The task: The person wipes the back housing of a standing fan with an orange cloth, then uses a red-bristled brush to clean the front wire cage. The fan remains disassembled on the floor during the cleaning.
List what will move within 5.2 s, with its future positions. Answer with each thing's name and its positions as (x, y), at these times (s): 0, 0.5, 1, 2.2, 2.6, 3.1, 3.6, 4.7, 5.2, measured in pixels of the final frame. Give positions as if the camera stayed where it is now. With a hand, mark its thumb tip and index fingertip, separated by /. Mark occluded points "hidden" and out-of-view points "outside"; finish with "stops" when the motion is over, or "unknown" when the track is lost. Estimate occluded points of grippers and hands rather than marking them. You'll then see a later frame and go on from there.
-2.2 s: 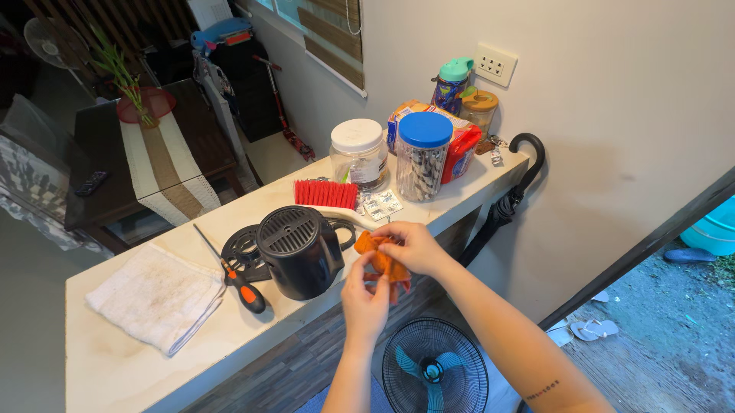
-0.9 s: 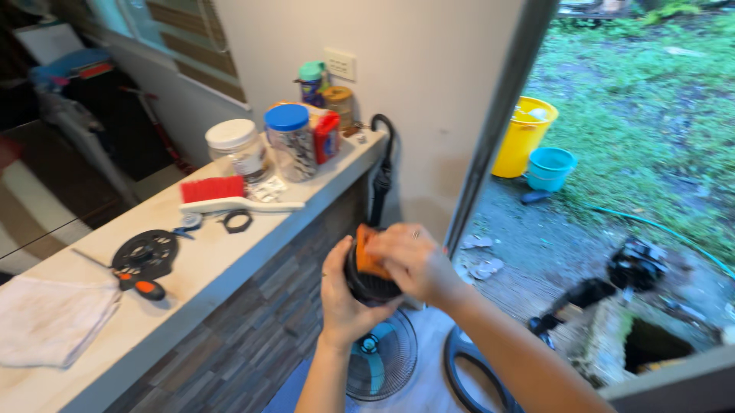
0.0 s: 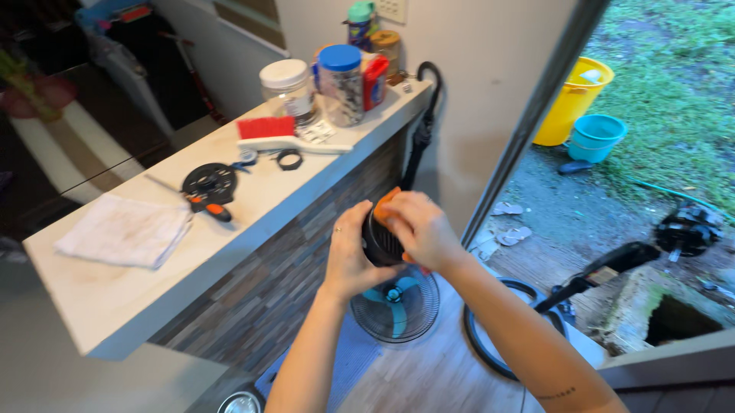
black fan motor housing: (385, 239) (272, 258) (273, 279) (210, 233) (213, 228) (207, 231) (200, 217) (250, 222) (249, 226)
orange cloth: (387, 206) (270, 262) (288, 298) (206, 195) (199, 197) (194, 201) (205, 197) (219, 261) (213, 264)
white towel: (126, 231) (126, 231) (126, 231) (121, 219) (113, 212) (90, 227) (53, 230) stops
left hand: (399, 265)/(368, 205) (288, 287)/(232, 237) (288, 307)/(240, 255) (184, 243)/(183, 225) (83, 208)/(66, 191) (139, 239)/(131, 216) (222, 238)/(136, 187) (241, 257)/(199, 191) (241, 260)/(196, 197)
right hand: (393, 220)/(389, 208) (283, 277)/(272, 267) (270, 261)/(263, 253) (193, 234)/(209, 184) (196, 243)/(189, 194) (194, 250)/(186, 198) (213, 213)/(201, 197) (224, 255)/(215, 238) (219, 265)/(206, 250)

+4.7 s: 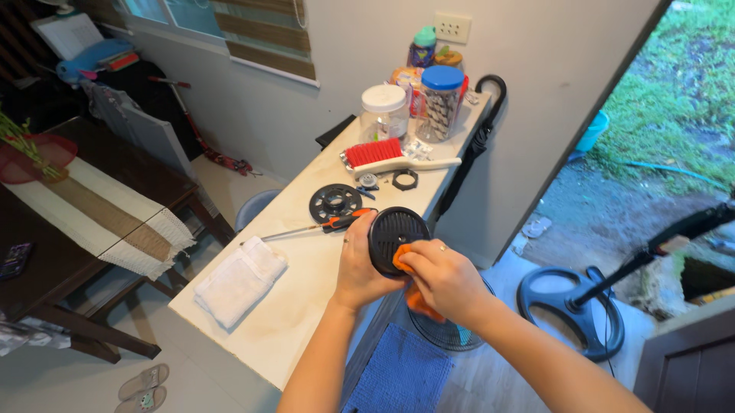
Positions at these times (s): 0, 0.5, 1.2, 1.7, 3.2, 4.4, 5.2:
black fan motor housing: (396, 241) (400, 243) (396, 244) (400, 248) (396, 245) (402, 246) (414, 254)
orange cloth: (411, 279) (407, 283) (420, 281) (473, 269) (420, 230) (436, 217) (446, 297)
left hand: (412, 274)/(372, 214) (413, 278)/(378, 219) (409, 276)/(372, 216) (413, 279)/(374, 218) (417, 273)/(378, 218) (422, 273)/(392, 216) (433, 285)/(422, 227)
right hand: (412, 273)/(404, 257) (410, 284)/(400, 270) (422, 286)/(409, 268) (468, 235)/(456, 232) (426, 251)/(416, 232) (444, 276)/(433, 253) (441, 256)/(442, 251)

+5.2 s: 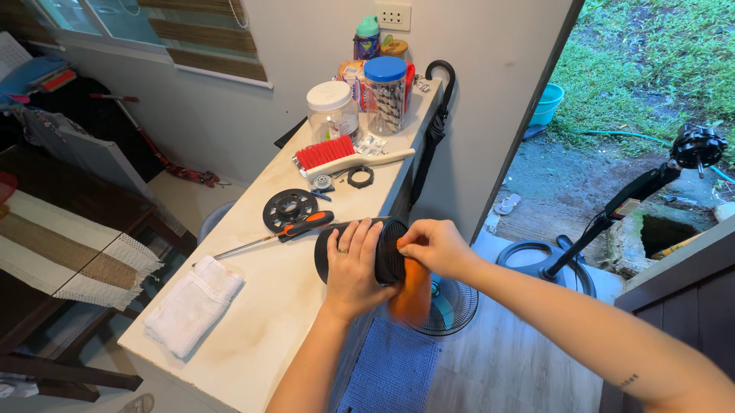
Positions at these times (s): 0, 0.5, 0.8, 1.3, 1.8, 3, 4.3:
black fan motor housing: (373, 251) (408, 274) (450, 262) (519, 251) (513, 218) (535, 187) (525, 208)
orange cloth: (411, 290) (441, 244) (466, 318) (541, 239) (531, 253) (559, 196) (576, 178)
left hand: (396, 280)/(377, 224) (424, 308)/(411, 245) (461, 294)/(444, 236) (524, 280)/(505, 219) (519, 242)/(500, 186) (542, 216)/(520, 161) (525, 204)/(505, 175)
right hand: (403, 249)/(404, 245) (446, 288)/(437, 280) (477, 262)/(471, 257) (550, 246)/(548, 232) (541, 220)/(538, 212) (559, 213)/(556, 205) (559, 202)/(548, 182)

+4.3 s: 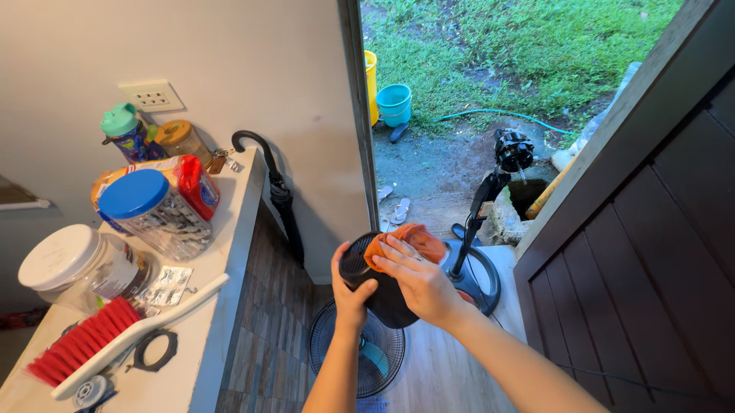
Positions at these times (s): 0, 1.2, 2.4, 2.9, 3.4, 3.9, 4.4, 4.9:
black fan motor housing: (378, 281) (363, 279) (366, 279) (348, 274) (371, 287) (364, 290) (356, 266) (350, 265)
orange cloth: (408, 243) (384, 256) (364, 249) (434, 277) (410, 283) (411, 290) (393, 285) (386, 279)
left hand: (373, 282)/(347, 245) (342, 276)/(327, 245) (358, 264)/(330, 255) (319, 269)/(297, 257) (352, 288)/(333, 250) (334, 290)/(329, 252) (319, 264)/(316, 240) (356, 279)/(316, 243)
right hand: (401, 275)/(380, 259) (403, 275)/(388, 264) (378, 270)/(364, 246) (437, 257)/(428, 249) (399, 245)/(381, 239) (391, 254)/(376, 241) (392, 266)/(380, 242) (383, 266)/(364, 232)

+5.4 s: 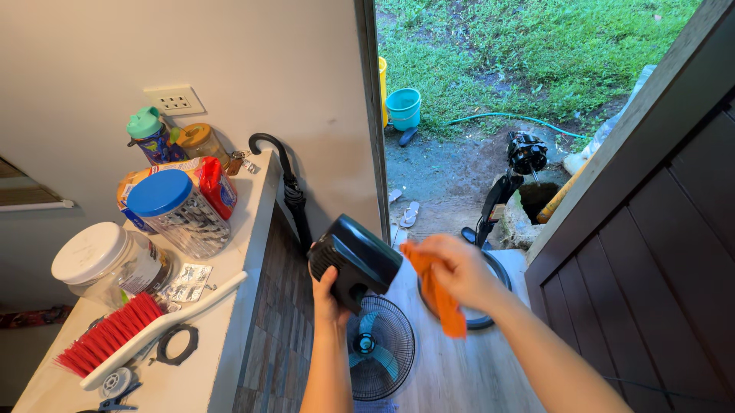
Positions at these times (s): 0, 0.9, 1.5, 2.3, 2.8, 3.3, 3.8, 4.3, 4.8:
black fan motor housing: (355, 263) (362, 264) (384, 264) (365, 263) (367, 268) (353, 254) (350, 266) (355, 257) (365, 263)
orange cloth: (436, 289) (404, 283) (419, 274) (386, 253) (405, 260) (385, 270) (378, 277) (411, 283) (421, 239)
left hand: (331, 269)/(323, 245) (347, 273)/(332, 236) (362, 266)/(348, 242) (364, 268)/(349, 245) (345, 277)/(349, 256) (329, 260)/(330, 244) (342, 263)/(337, 243) (314, 265)/(336, 249) (330, 269)/(343, 250)
right hand: (437, 266)/(417, 251) (418, 287)/(404, 262) (414, 237)/(408, 211) (393, 251)/(378, 222) (393, 228)/(379, 207) (389, 263)/(382, 240) (373, 241)/(354, 222) (408, 251)/(390, 253) (402, 272)/(397, 257)

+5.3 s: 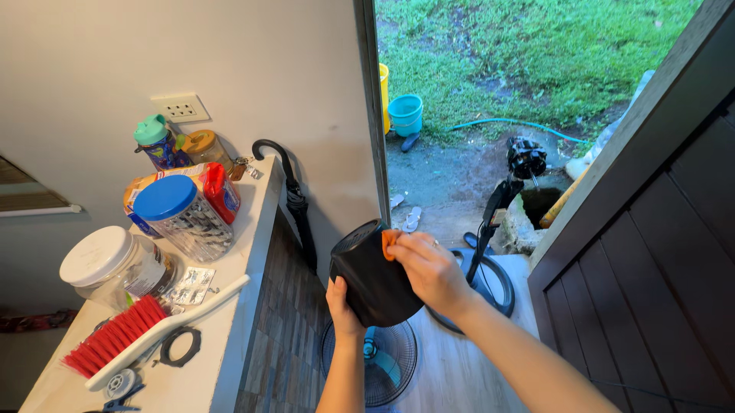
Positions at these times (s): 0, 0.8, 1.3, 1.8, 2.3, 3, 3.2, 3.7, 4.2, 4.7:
black fan motor housing: (373, 274) (368, 276) (375, 279) (373, 279) (374, 278) (370, 283) (367, 288) (369, 284) (364, 282) (367, 292)
orange cloth: (392, 243) (400, 278) (422, 287) (421, 286) (426, 290) (418, 295) (418, 299) (409, 298) (412, 294) (419, 303)
left hand: (336, 280)/(348, 259) (332, 282)/(337, 252) (347, 286)/(333, 250) (344, 284)/(332, 250) (349, 288)/(332, 250) (345, 290)/(331, 253) (336, 295)/(334, 258) (339, 292)/(332, 255) (337, 290)/(327, 255) (334, 295)/(334, 260)
right hand: (401, 262)/(393, 255) (406, 282)/(402, 277) (409, 266)/(412, 255) (414, 267)/(409, 252) (414, 262)/(412, 256) (407, 269)/(406, 260) (408, 267)/(405, 261) (402, 275)/(403, 272) (401, 268)/(402, 264) (404, 258)/(403, 255)

